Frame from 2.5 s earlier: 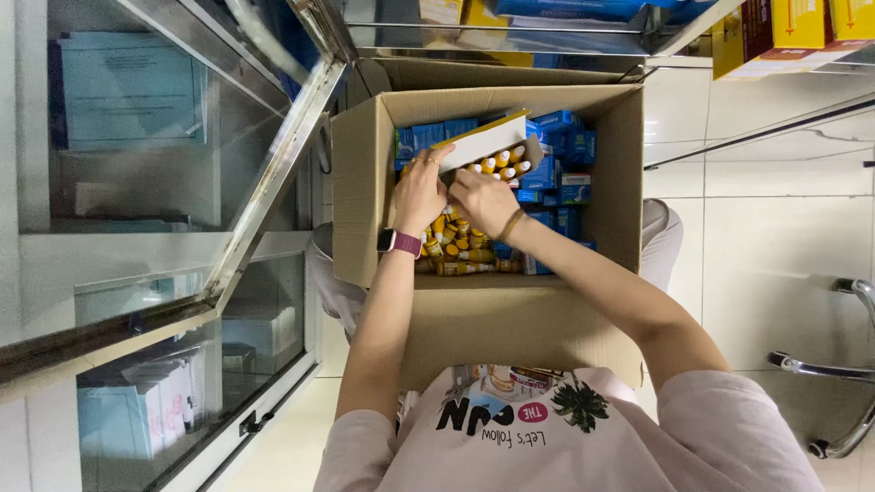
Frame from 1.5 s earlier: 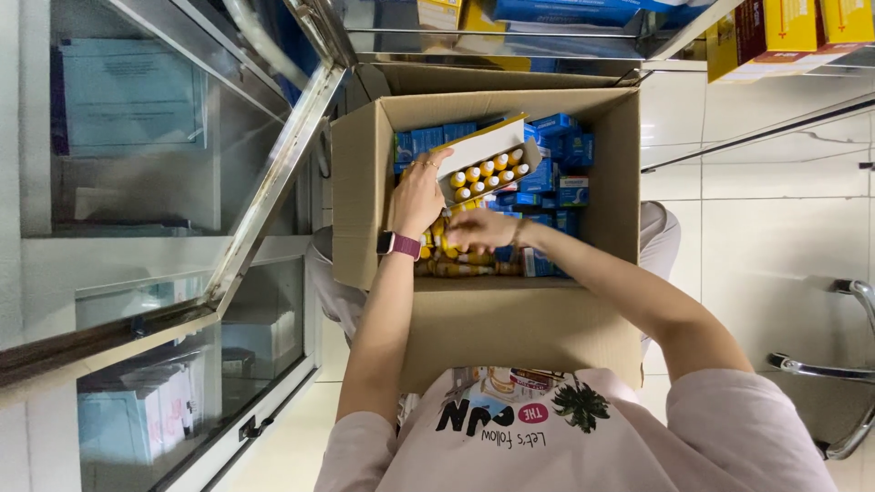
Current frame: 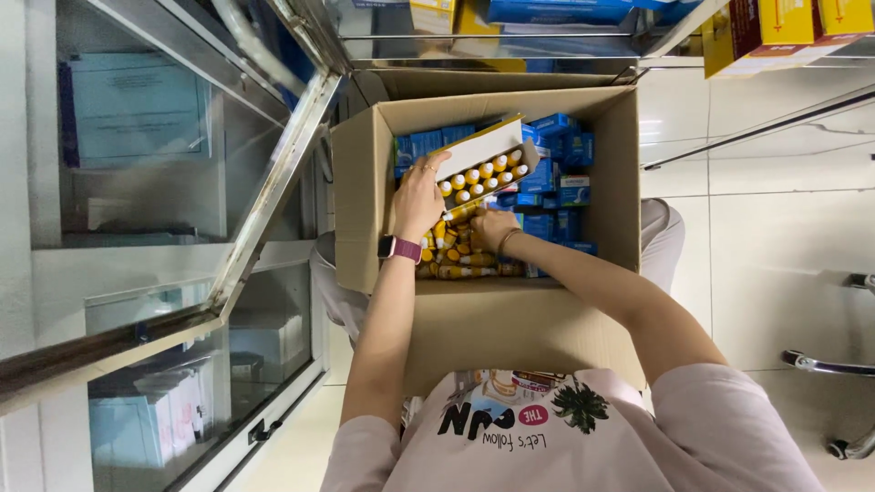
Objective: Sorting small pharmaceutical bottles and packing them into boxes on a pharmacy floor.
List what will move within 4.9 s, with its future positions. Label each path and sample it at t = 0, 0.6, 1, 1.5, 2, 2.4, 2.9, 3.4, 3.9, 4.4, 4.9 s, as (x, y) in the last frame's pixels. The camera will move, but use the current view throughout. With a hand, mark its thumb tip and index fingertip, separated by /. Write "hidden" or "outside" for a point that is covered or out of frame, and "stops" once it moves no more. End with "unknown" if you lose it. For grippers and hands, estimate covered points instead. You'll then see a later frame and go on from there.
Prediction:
yellow medicine carton: (483, 164) (478, 157) (479, 158) (477, 169) (485, 173) (490, 178) (489, 179) (485, 179) (481, 185) (627, 187) outside
left hand: (431, 187)/(445, 152) (429, 189)/(443, 154) (431, 189)/(442, 156) (425, 178)/(435, 167) (457, 195)/(443, 154) (468, 202)/(464, 170) (458, 199)/(461, 185) (461, 200)/(455, 187) (458, 192)/(440, 166) (439, 171)/(430, 158) (445, 175)/(439, 167)
right hand: (475, 237)/(481, 232) (465, 194)/(461, 183) (453, 203)/(450, 195) (539, 152)/(540, 135) (509, 177)/(525, 147) (533, 167)/(520, 137) (513, 181)/(511, 164) (510, 175)/(517, 169) (506, 199)/(497, 151) (643, 219)/(656, 157) outside

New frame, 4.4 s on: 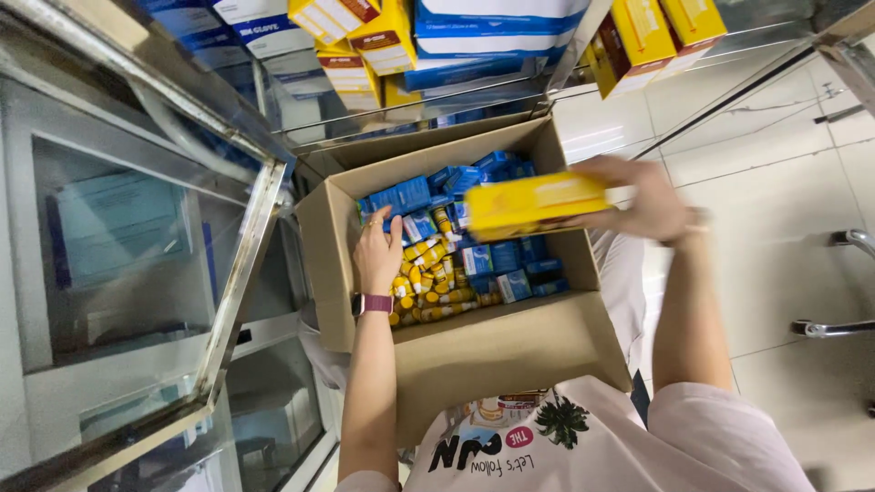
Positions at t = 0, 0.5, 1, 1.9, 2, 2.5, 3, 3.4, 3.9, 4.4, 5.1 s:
yellow medicine carton: (536, 205) (785, 21) outside (703, 36) stops
yellow medicine carton: (332, 16) (332, 16) (332, 16) outside outside (431, 101) (444, 212) (441, 212) (454, 207) (435, 195) (432, 202)
left hand: (397, 218)/(388, 208) (404, 220)/(398, 214) (405, 220)/(401, 213) (401, 221)/(397, 212) (401, 221)/(398, 212) (399, 215)/(395, 206) (435, 233)/(381, 189) (394, 225)/(373, 196) (398, 221)/(404, 218) (395, 231)/(400, 210) (389, 225)/(390, 214)
right hand: (580, 224)/(575, 167) (794, 64)/(841, 26) (712, 35)/(753, 8) outside outside (522, 12)/(511, 6) (469, 172)/(460, 173) (445, 203)/(466, 175) (497, 166)/(490, 161) (504, 153)/(507, 158) (420, 274)/(415, 262)

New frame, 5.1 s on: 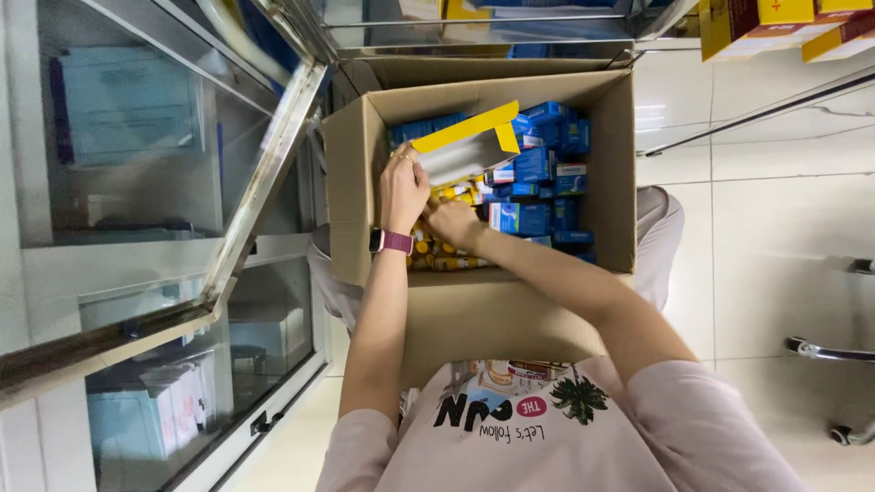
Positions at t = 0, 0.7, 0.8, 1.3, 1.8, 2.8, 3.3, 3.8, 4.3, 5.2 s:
small yellow bottle with white cap: hidden (482, 172) (477, 151) (490, 154) (501, 157) (499, 149) stops
small yellow bottle with white cap: hidden hidden hidden hidden hidden hidden (485, 176) (505, 152) (505, 157) (505, 165)
right hand: (433, 225)/(431, 211) (477, 196)/(469, 175) (470, 173)/(467, 148) (512, 145)/(506, 134) (505, 157)/(514, 145) (473, 203)/(474, 203) (497, 173)/(500, 169) (507, 138)/(512, 132) (494, 171)/(508, 172) (456, 224)/(453, 222)

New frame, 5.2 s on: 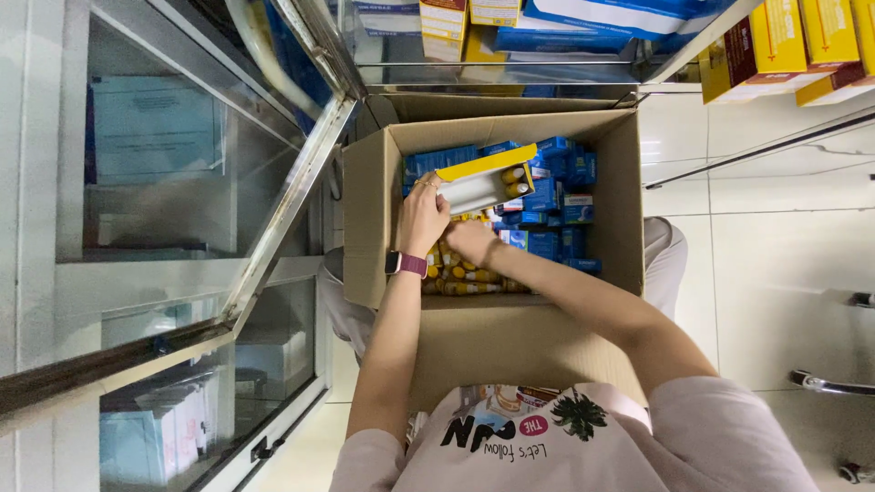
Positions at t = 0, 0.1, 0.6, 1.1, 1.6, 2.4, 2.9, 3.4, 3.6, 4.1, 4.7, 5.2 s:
small yellow bottle with white cap: hidden hidden hidden hidden hidden hidden hidden hidden hidden hidden (474, 271) (493, 195)
left hand: (438, 198)/(442, 183) (438, 196)/(445, 179) (441, 198)/(447, 181) (439, 196)/(448, 178) (440, 197)/(448, 179) (437, 199)/(446, 181) (438, 197)/(447, 177) (436, 197)/(445, 179) (436, 197)/(444, 177) (439, 201)/(446, 180) (441, 205)/(448, 157) (443, 207)/(439, 164)
right hand: (465, 245)/(462, 244) (462, 245)/(463, 239) (503, 179)/(509, 179) (483, 225)/(485, 211) (450, 275)/(455, 272) (459, 278)/(460, 269) (476, 268)/(481, 264) (509, 190)/(513, 188) (511, 195)/(514, 194) (482, 271)/(473, 259) (474, 278)/(493, 268) (499, 200)/(499, 188)

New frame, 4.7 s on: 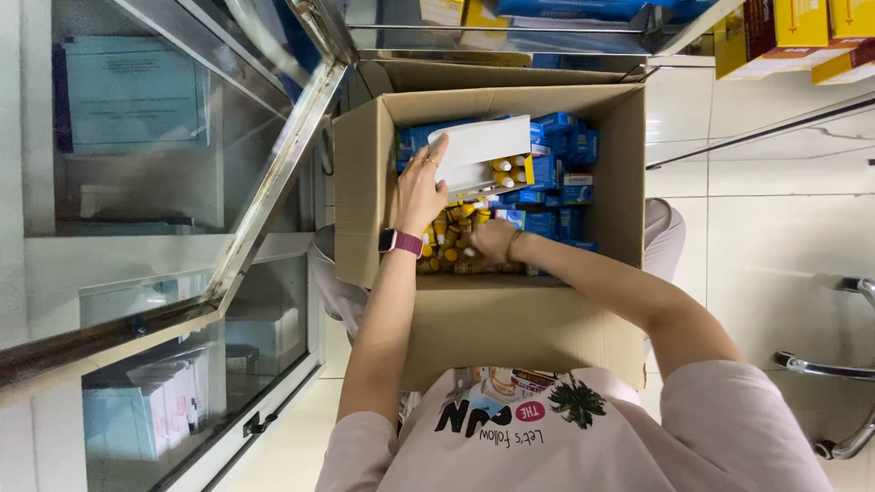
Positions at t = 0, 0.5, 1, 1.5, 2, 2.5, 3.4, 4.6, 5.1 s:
small yellow bottle with white cap: (468, 251) (489, 172) stops
small yellow bottle with white cap: hidden hidden hidden hidden (475, 232) (488, 189) stops
right hand: (468, 258)/(487, 248) (495, 177)/(496, 165) (482, 184)/(485, 182) (466, 251)/(461, 248) (484, 225)/(489, 215) (496, 185)/(490, 179) (453, 261)/(455, 246) (478, 183)/(477, 178) (473, 247)/(469, 238)

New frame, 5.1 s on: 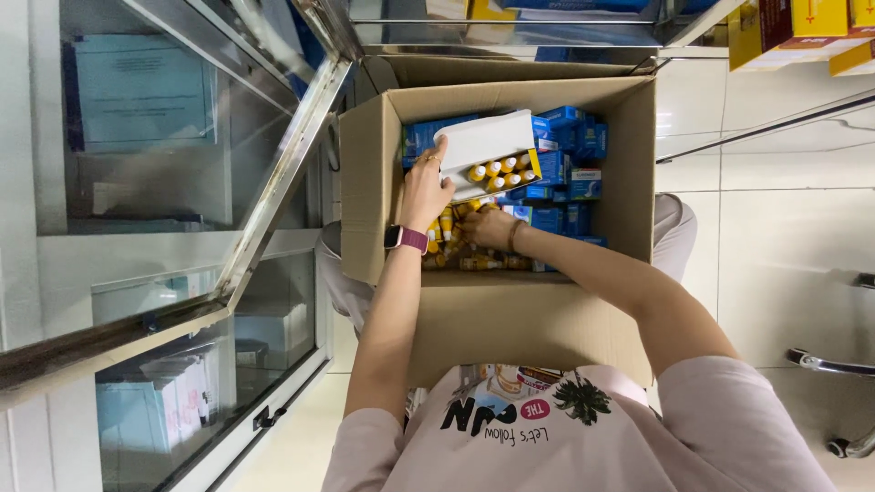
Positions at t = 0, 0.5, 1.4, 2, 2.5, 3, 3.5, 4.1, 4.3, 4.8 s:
small yellow bottle with white cap: hidden (480, 221) (478, 188) (478, 188) (478, 188) (478, 188) (478, 188) (478, 188) hidden hidden
right hand: (477, 241)/(473, 232) (493, 228)/(494, 229) (467, 231)/(469, 231) (467, 244)/(464, 240) (472, 252)/(479, 243) (468, 179)/(475, 173) (458, 231)/(455, 234) (451, 250)/(448, 238) (466, 218)/(465, 211) (467, 191)/(463, 186)

